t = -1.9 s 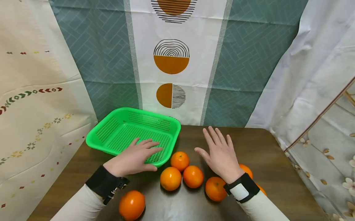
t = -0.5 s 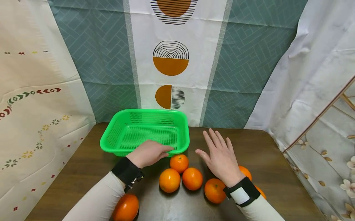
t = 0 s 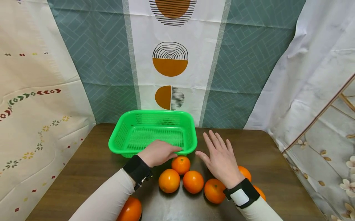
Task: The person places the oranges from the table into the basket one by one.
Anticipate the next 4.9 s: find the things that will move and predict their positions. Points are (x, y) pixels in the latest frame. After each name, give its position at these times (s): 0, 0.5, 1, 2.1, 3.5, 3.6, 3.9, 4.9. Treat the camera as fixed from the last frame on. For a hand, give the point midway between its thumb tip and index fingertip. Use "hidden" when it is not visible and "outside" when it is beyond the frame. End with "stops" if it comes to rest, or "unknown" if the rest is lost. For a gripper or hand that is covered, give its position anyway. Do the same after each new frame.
green plastic basket: (154, 134) (155, 134) (157, 134) (165, 134) (180, 134) stops
left hand: (177, 156) (168, 137) (136, 132) (146, 134) unknown

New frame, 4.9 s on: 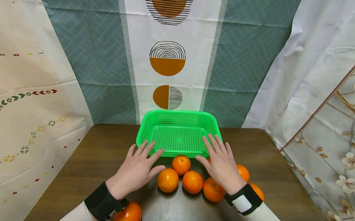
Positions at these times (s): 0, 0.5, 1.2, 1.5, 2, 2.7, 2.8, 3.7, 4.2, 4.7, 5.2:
orange: (128, 212) (128, 212) (128, 212) (128, 209) (130, 205) (134, 192) (135, 190) (143, 172) (149, 151) (154, 134) (158, 135)
left hand: (162, 159) (160, 172) (146, 212) (145, 213) (145, 206) (139, 201) (140, 199) (149, 179) (156, 155) (160, 136) (163, 134)

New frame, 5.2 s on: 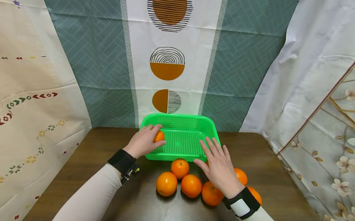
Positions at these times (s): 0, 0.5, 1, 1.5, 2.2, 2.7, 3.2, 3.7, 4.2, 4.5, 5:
orange: (157, 138) (157, 145) stops
left hand: (162, 137) (158, 144) (158, 144) (159, 142) (157, 148) (154, 155) stops

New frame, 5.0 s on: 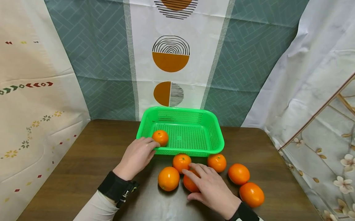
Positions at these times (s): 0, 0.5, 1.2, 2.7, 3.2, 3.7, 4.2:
orange: (193, 181) (193, 181) (193, 180) (194, 159) (192, 140) (188, 136) (185, 140)
right hand: (183, 185) (183, 186) (184, 185) (184, 164) (184, 142) (181, 137) (179, 140)

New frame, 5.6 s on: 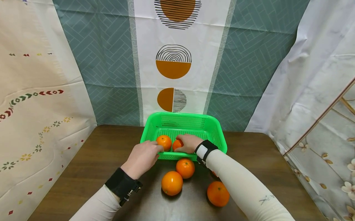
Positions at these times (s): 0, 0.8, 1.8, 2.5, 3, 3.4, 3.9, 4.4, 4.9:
right hand: (174, 145) (174, 145) (172, 143) (172, 142) (172, 141) (173, 141) (170, 145) (174, 152) (176, 159)

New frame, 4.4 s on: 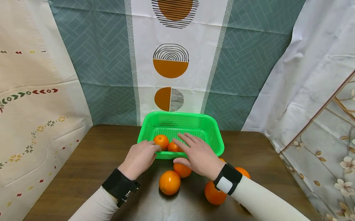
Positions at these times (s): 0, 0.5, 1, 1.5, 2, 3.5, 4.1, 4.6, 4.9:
right hand: (172, 151) (174, 159) (179, 165) (185, 173) (190, 178) (199, 188) (200, 189) stops

